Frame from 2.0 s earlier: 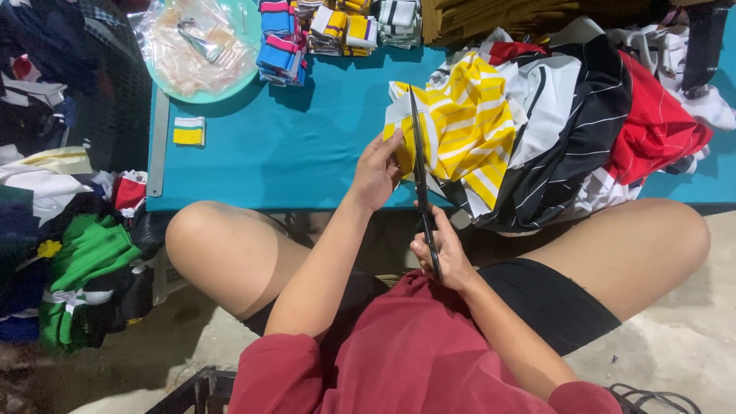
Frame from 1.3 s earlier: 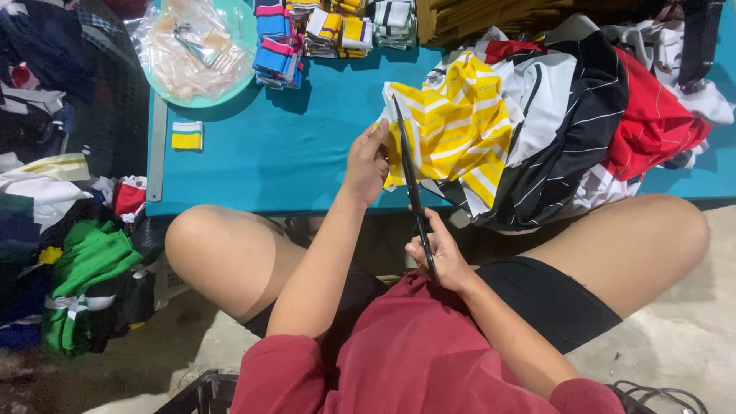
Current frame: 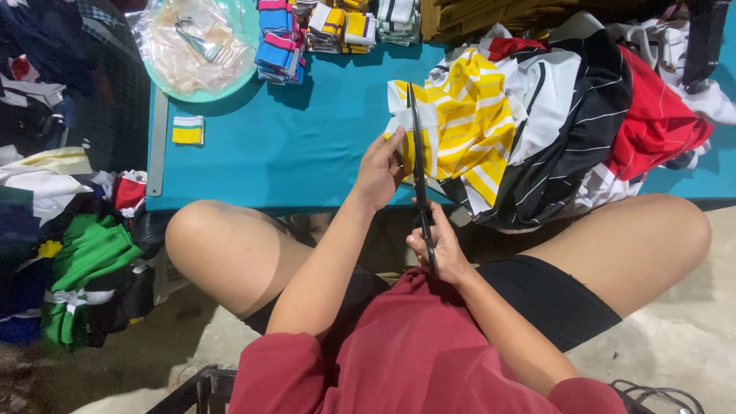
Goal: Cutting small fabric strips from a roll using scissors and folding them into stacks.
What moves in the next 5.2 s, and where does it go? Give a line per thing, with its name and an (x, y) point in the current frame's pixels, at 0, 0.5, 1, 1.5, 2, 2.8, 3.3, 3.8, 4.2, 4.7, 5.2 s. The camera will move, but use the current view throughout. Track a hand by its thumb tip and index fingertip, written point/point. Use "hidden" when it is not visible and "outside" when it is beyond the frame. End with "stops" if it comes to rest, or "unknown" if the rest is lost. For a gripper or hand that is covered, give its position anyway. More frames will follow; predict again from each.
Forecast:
large black scissors: (421, 184) (421, 181) (420, 178) (458, 129) (478, 101) stops
yellow strip with white stripe: hidden hidden (398, 137) (393, 148) (401, 153) (367, 145) (403, 169) (400, 178) (398, 177) (401, 179) (405, 180)
left hand: (403, 124)/(411, 134) (407, 130)/(414, 140) (406, 130)/(410, 130) (406, 130)/(403, 126) (410, 139)/(417, 136) (306, 96)/(313, 87) (392, 140)/(410, 131) (388, 143)/(406, 135) (393, 159)/(405, 149) (399, 159)/(409, 155) (404, 167)/(414, 160)
right hand: (407, 238)/(411, 202) (408, 233)/(413, 200) (409, 226)/(415, 193) (483, 179)/(476, 127) (517, 116)/(549, 80) (417, 179)/(396, 167) (405, 178)/(382, 147) (468, 155)/(470, 123) (454, 171)/(435, 158) (451, 178)/(430, 172) (447, 176)/(445, 134)

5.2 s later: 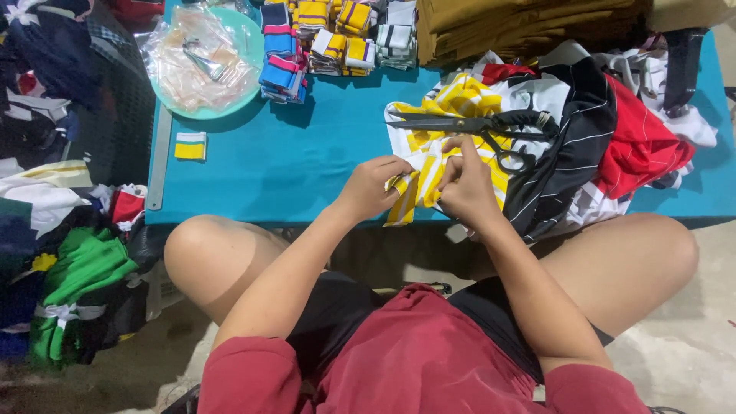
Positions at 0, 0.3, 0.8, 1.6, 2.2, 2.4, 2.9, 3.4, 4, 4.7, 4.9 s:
yellow strip with white stripe: (404, 195) (403, 195) (399, 191) (440, 183) (434, 172) (428, 181) (428, 186) (409, 175) (381, 160) (395, 164) (391, 162)
left hand: (403, 183)/(412, 176) (402, 178)/(412, 171) (386, 167)/(399, 166) (351, 165)/(363, 168) (422, 177)/(417, 152) (423, 179)/(429, 171) (419, 184)/(421, 181) (396, 164)/(408, 160) (320, 124)/(329, 114) (414, 185)/(413, 173) (429, 189)/(427, 174)
right hand: (443, 192)/(441, 152) (444, 182)/(428, 170) (450, 173)/(435, 173) (461, 167)/(463, 185) (441, 164)/(432, 145) (434, 176)/(424, 152) (420, 196)/(416, 167) (398, 199)/(396, 191) (431, 205)/(423, 200) (425, 181)/(434, 188) (423, 175)/(428, 191)

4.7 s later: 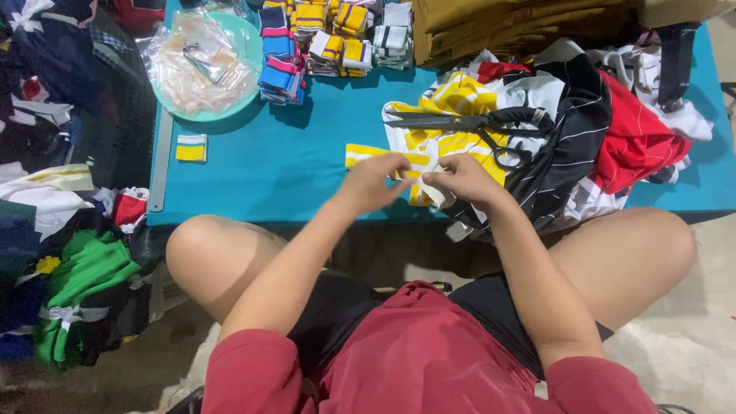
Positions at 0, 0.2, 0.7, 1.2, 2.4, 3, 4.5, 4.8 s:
yellow strip with white stripe: (393, 161) (389, 159) (388, 157) (399, 161) (383, 157) (404, 162) (415, 143) (411, 134)
left hand: (412, 182)/(411, 170) (427, 186)/(425, 171) (418, 169)/(419, 168) (371, 130)/(376, 131) (427, 171)/(428, 171) (397, 160)/(398, 140) (361, 138)/(351, 147) (352, 129)/(344, 114)
right hand: (423, 178)/(433, 185) (421, 172)/(426, 187) (423, 175)/(424, 180) (449, 153)/(448, 150) (426, 148)/(423, 172) (437, 164)/(437, 176) (489, 139)/(485, 139) (485, 139)/(484, 138)

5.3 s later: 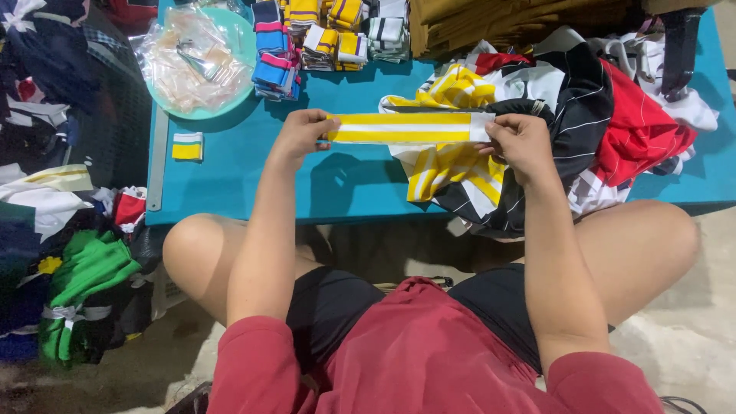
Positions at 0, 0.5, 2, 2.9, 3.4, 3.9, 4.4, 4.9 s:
yellow strip with white stripe: (408, 128) (398, 129) (413, 167) (405, 164) (408, 186) (409, 152) (403, 150) (400, 149)
left hand: (338, 121)/(340, 123) (330, 109)/(327, 114) (409, 156)/(412, 158) (412, 170)/(410, 153) (413, 179)/(416, 174) (389, 146)/(386, 136) (374, 143)/(370, 130) (371, 138)/(366, 123)
right hand: (487, 123)/(487, 122) (472, 134)/(472, 131) (416, 163)/(411, 162) (414, 162)/(409, 166) (420, 162)/(418, 164) (438, 147)/(436, 147) (434, 149)/(432, 149) (429, 149)/(432, 147)

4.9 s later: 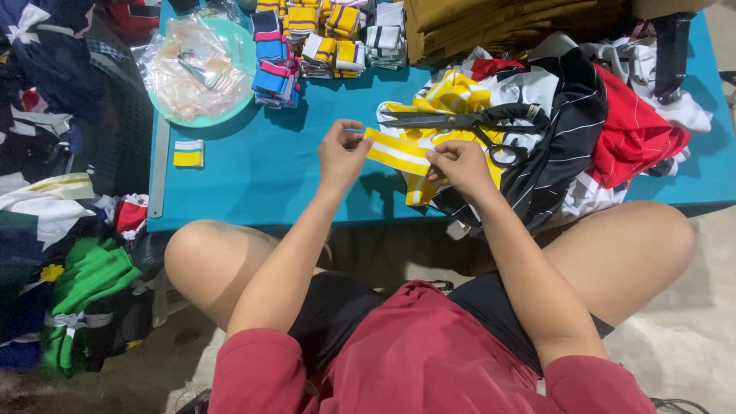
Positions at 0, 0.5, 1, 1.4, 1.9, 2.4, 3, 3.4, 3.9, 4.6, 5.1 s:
yellow strip with white stripe: (398, 153) (404, 163) (404, 163) (405, 168) (403, 165) (404, 175) (402, 163) (399, 162) (385, 153) (367, 134) (359, 107)
left hand: (369, 142)/(363, 128) (403, 163)/(401, 149) (403, 170)/(403, 142) (397, 147)/(390, 147) (403, 156)/(400, 152) (406, 181)/(408, 173) (393, 158)/(392, 151) (386, 158)/(389, 150) (370, 150)/(369, 142) (329, 134)/(326, 126) (343, 169)/(356, 153)
right hand: (426, 152)/(429, 151) (408, 162)/(410, 160) (408, 161)/(409, 166) (410, 157)/(409, 160) (411, 161)/(410, 163) (405, 190)/(397, 152) (411, 162)/(412, 158) (410, 164)/(411, 159) (397, 152)/(398, 147) (369, 127)/(371, 122) (362, 104)/(364, 101)

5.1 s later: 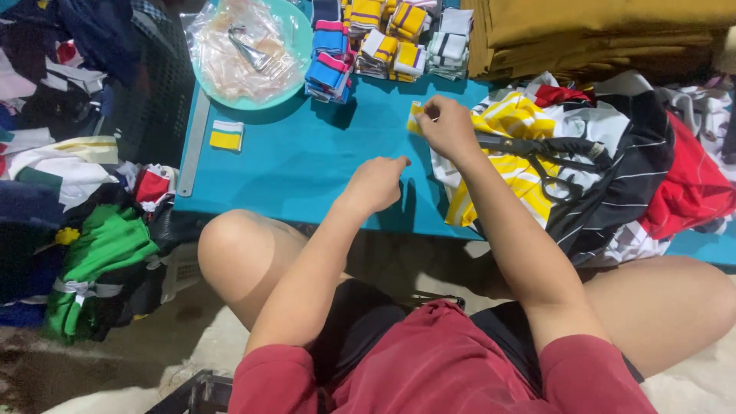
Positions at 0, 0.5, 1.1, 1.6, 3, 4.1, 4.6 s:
yellow strip with white stripe: (416, 117) (371, 84) (379, 99) (389, 117) (371, 85) (384, 113) (399, 113)
left hand: (389, 179)/(404, 164) (397, 191)/(400, 167) (388, 157)/(381, 159) (374, 109)/(385, 115) (404, 166)/(401, 152) (371, 116)/(372, 116) (400, 128)/(399, 119)
right hand: (421, 116)/(422, 112) (377, 75)/(377, 76) (383, 89)/(386, 84) (398, 106)/(400, 101) (383, 80)/(385, 86) (399, 111)/(397, 113) (403, 105)/(399, 118)

